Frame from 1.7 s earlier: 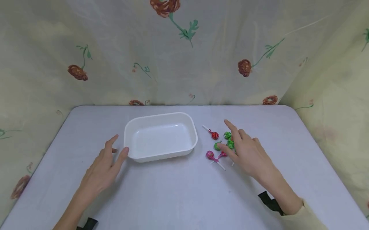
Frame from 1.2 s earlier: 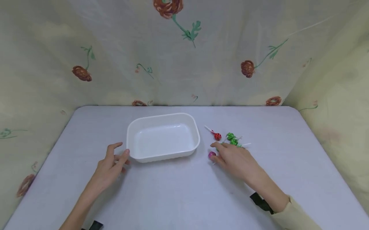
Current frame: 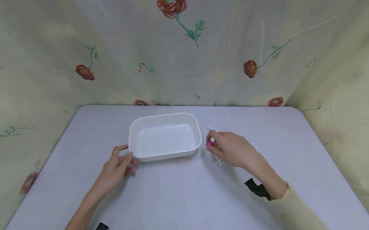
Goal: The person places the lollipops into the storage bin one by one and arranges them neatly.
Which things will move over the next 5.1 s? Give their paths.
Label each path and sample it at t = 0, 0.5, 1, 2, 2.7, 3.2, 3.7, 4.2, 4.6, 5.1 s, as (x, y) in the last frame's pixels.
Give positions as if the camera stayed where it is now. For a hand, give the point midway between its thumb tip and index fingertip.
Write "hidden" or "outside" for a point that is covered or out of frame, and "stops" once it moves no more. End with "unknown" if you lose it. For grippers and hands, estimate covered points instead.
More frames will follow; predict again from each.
light pink lollipop: (209, 145) (194, 135) (177, 132) (159, 138) (148, 142) (142, 144) stops
right hand: (211, 144) (196, 134) (181, 130) (164, 134) (155, 138) (149, 140) (147, 140) (147, 139) (149, 136) (150, 135)

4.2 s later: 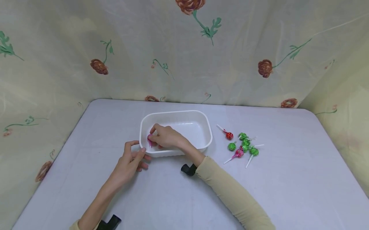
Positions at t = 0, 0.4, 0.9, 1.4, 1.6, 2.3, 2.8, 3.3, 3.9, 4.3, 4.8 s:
right hand: (157, 135) (158, 133) (160, 131) (169, 127) (173, 127) (197, 127) (219, 135) (228, 137) (234, 142) stops

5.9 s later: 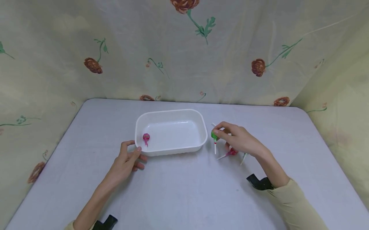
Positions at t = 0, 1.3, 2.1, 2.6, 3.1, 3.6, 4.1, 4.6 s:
green lollipop: (214, 135) (187, 133) (172, 132) (165, 132) (159, 135) (156, 136) (154, 137) (152, 138)
right hand: (215, 132) (191, 130) (177, 129) (170, 128) (164, 132) (161, 132) stops

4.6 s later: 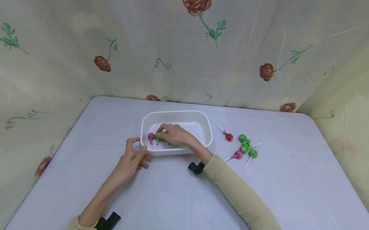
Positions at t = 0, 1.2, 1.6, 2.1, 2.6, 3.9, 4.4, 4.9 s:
right hand: (163, 133) (166, 130) (169, 129) (181, 126) (206, 121) (225, 133) stops

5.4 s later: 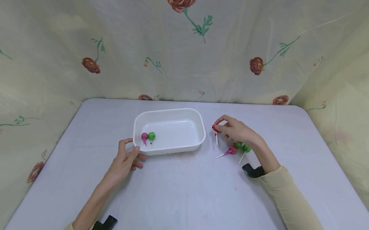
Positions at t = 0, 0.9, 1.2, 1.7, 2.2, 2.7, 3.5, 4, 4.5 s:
red lollipop: (215, 128) (200, 126) (191, 125) (178, 128) (169, 130) (164, 134) (159, 136) stops
right hand: (217, 126) (203, 124) (196, 124) (183, 126) (174, 128) (170, 131) (166, 133) stops

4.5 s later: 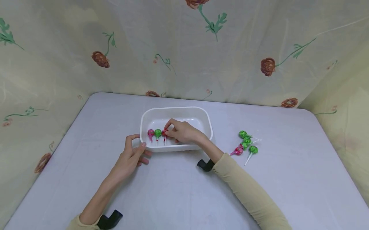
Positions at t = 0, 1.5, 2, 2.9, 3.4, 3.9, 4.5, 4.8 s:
dark pink lollipop: (238, 151) (238, 151) (238, 151) (238, 152) (231, 146) (231, 148) (229, 147) (227, 146)
right hand: (171, 131) (199, 125) (219, 130) (235, 146) (231, 143) (230, 146) (229, 143) (227, 143)

